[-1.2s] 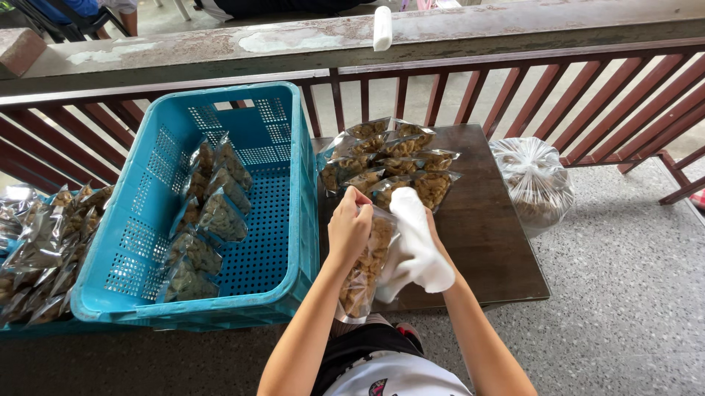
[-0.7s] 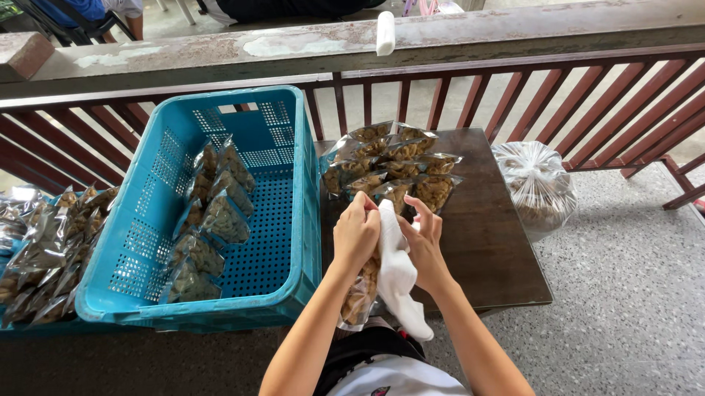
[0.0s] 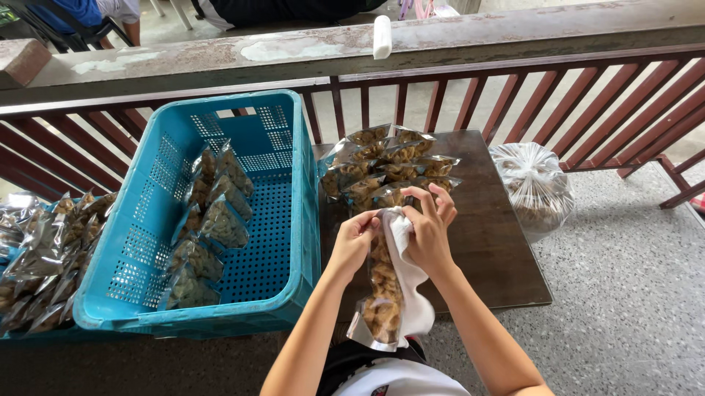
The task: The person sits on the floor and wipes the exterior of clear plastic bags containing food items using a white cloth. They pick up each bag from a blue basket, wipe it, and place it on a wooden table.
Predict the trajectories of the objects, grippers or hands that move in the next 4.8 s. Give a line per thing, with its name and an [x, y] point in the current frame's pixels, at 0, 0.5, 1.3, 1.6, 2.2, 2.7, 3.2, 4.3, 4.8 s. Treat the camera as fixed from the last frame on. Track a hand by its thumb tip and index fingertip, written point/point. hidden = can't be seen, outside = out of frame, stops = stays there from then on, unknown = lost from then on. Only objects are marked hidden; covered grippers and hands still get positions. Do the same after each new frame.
clear plastic bag of snacks: [381, 288] [361, 281] [361, 281] [362, 266] [368, 275] [371, 268] [378, 250] [399, 279] [390, 262]
white wiping cloth: [410, 273] [397, 267] [401, 278] [390, 279] [376, 234] [376, 226] [416, 216] [407, 243] [396, 234]
left hand: [379, 220]/[389, 212] [370, 217]/[378, 212] [366, 218]/[372, 214] [363, 212]/[366, 212] [375, 232]/[372, 217] [359, 216]/[365, 207] [355, 211]/[351, 208] [389, 248]/[385, 236] [380, 238]/[381, 224]
right hand: [399, 222]/[400, 214] [398, 239]/[388, 222] [406, 240]/[392, 227] [406, 244]/[407, 230] [392, 238]/[382, 216] [389, 228]/[392, 216] [418, 213]/[417, 210] [412, 243]/[408, 227] [405, 233]/[398, 221]

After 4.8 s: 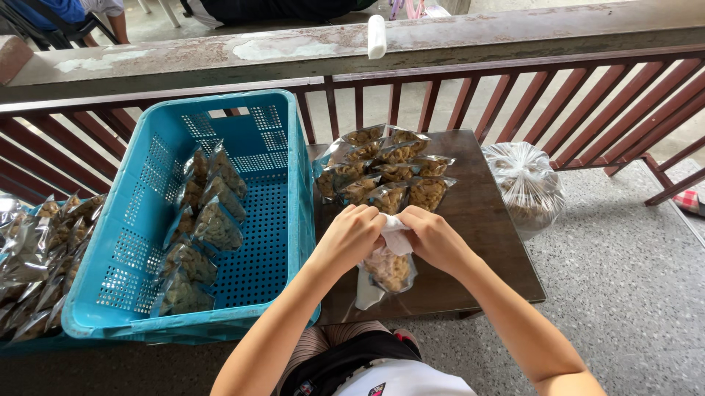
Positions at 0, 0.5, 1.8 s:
clear plastic bag of snacks: [389, 265] [399, 273] [391, 215]
white wiping cloth: [394, 236] [407, 242] [368, 252]
left hand: [379, 241]/[380, 227] [386, 243]/[386, 235] [356, 223]/[392, 223]
right hand: [403, 235]/[396, 223] [420, 239]/[405, 224] [376, 275]/[368, 262]

